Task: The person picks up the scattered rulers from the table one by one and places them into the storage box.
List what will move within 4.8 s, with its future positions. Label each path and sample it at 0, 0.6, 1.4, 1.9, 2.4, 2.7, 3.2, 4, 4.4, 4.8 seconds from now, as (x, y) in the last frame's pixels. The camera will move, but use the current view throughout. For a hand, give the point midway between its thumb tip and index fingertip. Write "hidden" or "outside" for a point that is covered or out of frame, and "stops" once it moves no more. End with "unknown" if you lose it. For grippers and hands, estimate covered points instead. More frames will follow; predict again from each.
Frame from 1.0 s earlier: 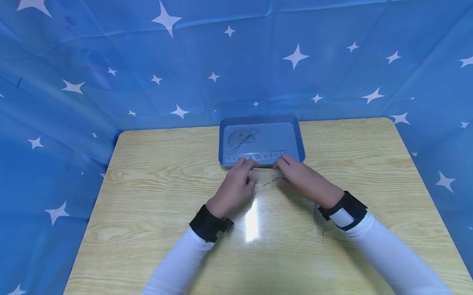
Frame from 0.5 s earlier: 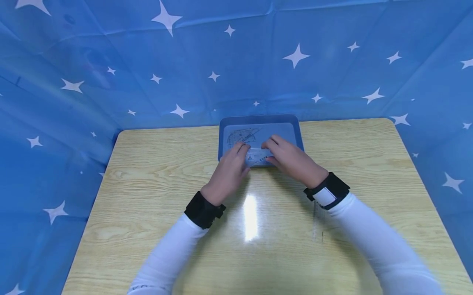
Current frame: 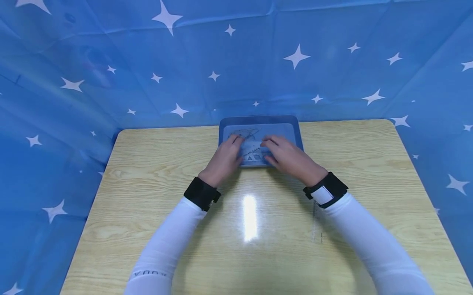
clear triangular set square: (251, 149) (246, 137) (243, 138) stops
clear straight ruler: (318, 216) (318, 216) (319, 214) (313, 213) (294, 210) (290, 208) (287, 206) (285, 201) (284, 197) (278, 174)
left hand: (243, 147) (238, 140) (238, 141) (239, 140) (241, 142) (247, 149) (268, 188) (267, 204) (268, 194) (261, 175)
right hand: (262, 152) (295, 159) (317, 190) (313, 194) (305, 195) (301, 196) (302, 197) (298, 198) (293, 193) (289, 174)

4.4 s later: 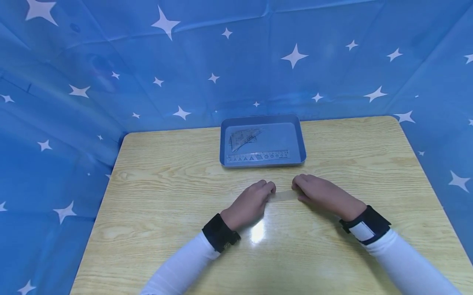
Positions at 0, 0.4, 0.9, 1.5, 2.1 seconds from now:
clear straight ruler: (285, 196) (277, 173) (272, 155) (269, 142) (268, 137)
left hand: (270, 193) (262, 174) (258, 159) (257, 145) (257, 139)
right hand: (295, 192) (290, 173) (284, 156) (280, 142) (278, 135)

